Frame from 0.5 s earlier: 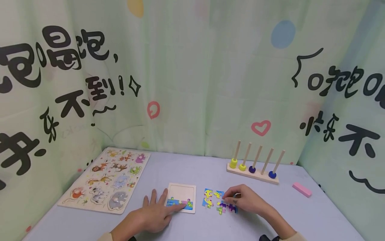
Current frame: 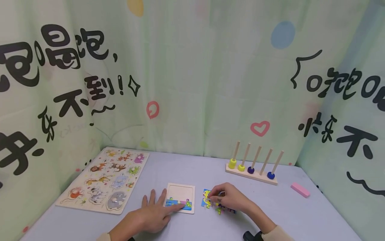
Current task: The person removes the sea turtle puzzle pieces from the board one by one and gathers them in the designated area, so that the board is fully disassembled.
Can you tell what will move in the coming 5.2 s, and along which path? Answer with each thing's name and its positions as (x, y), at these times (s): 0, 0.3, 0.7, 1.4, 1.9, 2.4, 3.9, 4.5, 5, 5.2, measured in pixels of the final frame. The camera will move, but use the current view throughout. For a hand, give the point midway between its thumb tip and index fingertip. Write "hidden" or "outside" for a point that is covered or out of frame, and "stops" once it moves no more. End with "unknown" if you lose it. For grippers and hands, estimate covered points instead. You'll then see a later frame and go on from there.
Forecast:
left hand: (183, 209) (183, 209) (183, 214) (182, 218) (182, 218) (182, 218) (178, 223) stops
right hand: (214, 197) (206, 196) (192, 193) (176, 195) stops

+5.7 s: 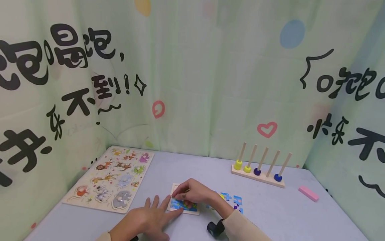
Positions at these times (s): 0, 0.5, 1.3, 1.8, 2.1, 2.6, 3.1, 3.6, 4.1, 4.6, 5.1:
light blue corner puzzle piece: (176, 204) (176, 203) (186, 203) (200, 208) (206, 212) (208, 214) stops
right hand: (181, 196) (181, 195) (192, 194) (205, 198) (211, 201) (213, 204) (213, 205) (213, 204) (205, 202) (195, 198) (188, 197)

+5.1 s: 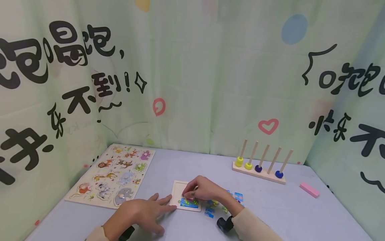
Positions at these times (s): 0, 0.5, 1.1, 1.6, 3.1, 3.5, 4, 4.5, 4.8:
blue and green edge puzzle piece: (185, 202) (185, 203) (185, 203) (184, 203) (184, 201) (189, 201) (211, 209) (224, 216) (225, 218)
right hand: (189, 194) (189, 196) (189, 197) (189, 197) (190, 193) (196, 194) (216, 201) (228, 207) (229, 209)

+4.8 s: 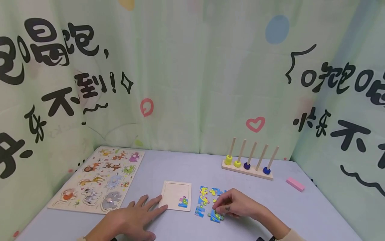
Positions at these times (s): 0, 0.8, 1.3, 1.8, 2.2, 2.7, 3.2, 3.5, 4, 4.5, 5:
right hand: (219, 207) (220, 207) (213, 200) (195, 194) (188, 195) stops

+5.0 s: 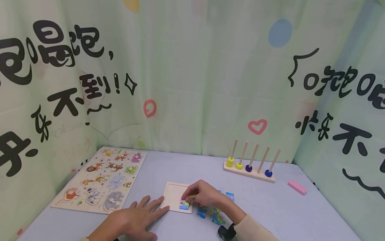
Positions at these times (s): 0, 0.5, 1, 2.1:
blue, green and pink corner puzzle piece: (185, 205) (196, 204) (223, 215) hidden
right hand: (189, 198) (201, 196) (227, 206) unknown

